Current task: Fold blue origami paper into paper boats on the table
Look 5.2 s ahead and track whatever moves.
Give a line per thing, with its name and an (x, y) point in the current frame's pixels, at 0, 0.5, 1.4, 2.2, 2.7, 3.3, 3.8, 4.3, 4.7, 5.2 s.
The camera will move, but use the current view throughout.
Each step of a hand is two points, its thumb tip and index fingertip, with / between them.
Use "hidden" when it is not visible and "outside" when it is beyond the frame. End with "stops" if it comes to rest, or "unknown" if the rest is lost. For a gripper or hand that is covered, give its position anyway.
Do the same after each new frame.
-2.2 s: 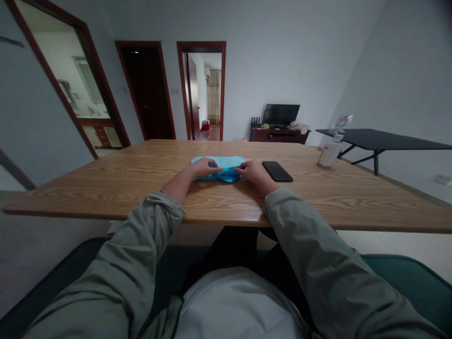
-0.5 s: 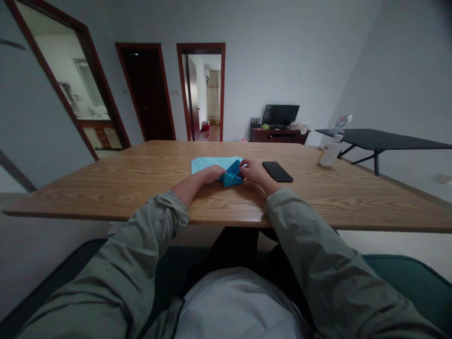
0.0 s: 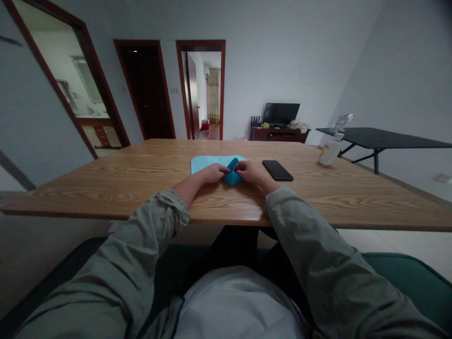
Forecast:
blue origami paper boat: (232, 172) (231, 172) (231, 173) (233, 173) (234, 172) (235, 155) (233, 155) (242, 150) (239, 151) (234, 148)
left hand: (221, 176)/(232, 175) (224, 172)/(227, 175) (233, 168)/(231, 172) (233, 172)/(229, 175) (232, 169)/(228, 172) (232, 159)/(235, 154) (231, 156)/(233, 154) (237, 156)/(234, 152) (237, 160)/(232, 145) (230, 153)/(225, 147)
right hand: (239, 172)/(234, 171) (236, 174)/(230, 173) (231, 171)/(233, 174) (235, 170)/(230, 162) (238, 168)/(240, 159) (238, 159)/(234, 155) (240, 159)/(236, 156) (244, 153)/(244, 152) (241, 153)/(240, 152) (238, 152)/(232, 158)

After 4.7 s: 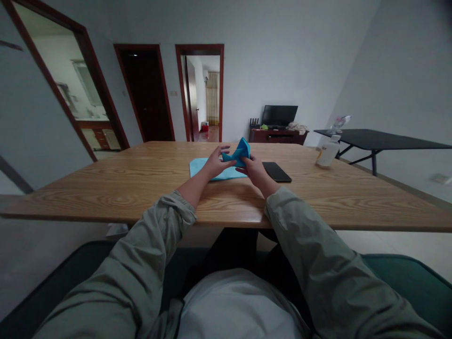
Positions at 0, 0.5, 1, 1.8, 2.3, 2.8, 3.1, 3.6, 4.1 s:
blue origami paper boat: (238, 153) (233, 150) (178, 142) (188, 163) (180, 162) (175, 160) (176, 158) (196, 152) (223, 156)
left hand: (236, 163)/(231, 148) (230, 156)/(225, 149) (176, 148)/(169, 143) (183, 174)/(185, 172) (183, 166)/(178, 167) (175, 167)/(168, 168) (187, 168)/(178, 163) (191, 155)/(188, 158) (213, 157)/(211, 156)
right hand: (240, 156)/(239, 155) (237, 155)/(231, 160) (235, 160)/(232, 164) (232, 169)/(232, 173) (232, 174)/(232, 175) (233, 175)/(232, 176) (233, 177)/(232, 177) (232, 170)/(231, 171) (235, 156)/(230, 163)

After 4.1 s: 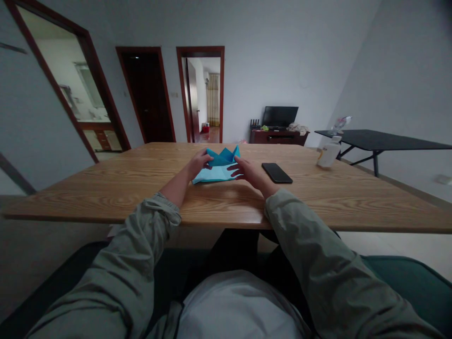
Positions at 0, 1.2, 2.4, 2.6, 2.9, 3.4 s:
blue origami paper boat: (223, 157) (225, 162) (228, 166) (229, 163) (227, 164) (231, 162)
left hand: (213, 159)/(211, 157) (225, 162)/(223, 158) (228, 167)/(227, 162) (229, 164)/(223, 160) stops
right hand: (235, 157)/(230, 164) (234, 160)/(232, 163) (233, 161)/(235, 156) (231, 165)/(234, 165) (233, 166)/(239, 166) (230, 164)/(229, 162)

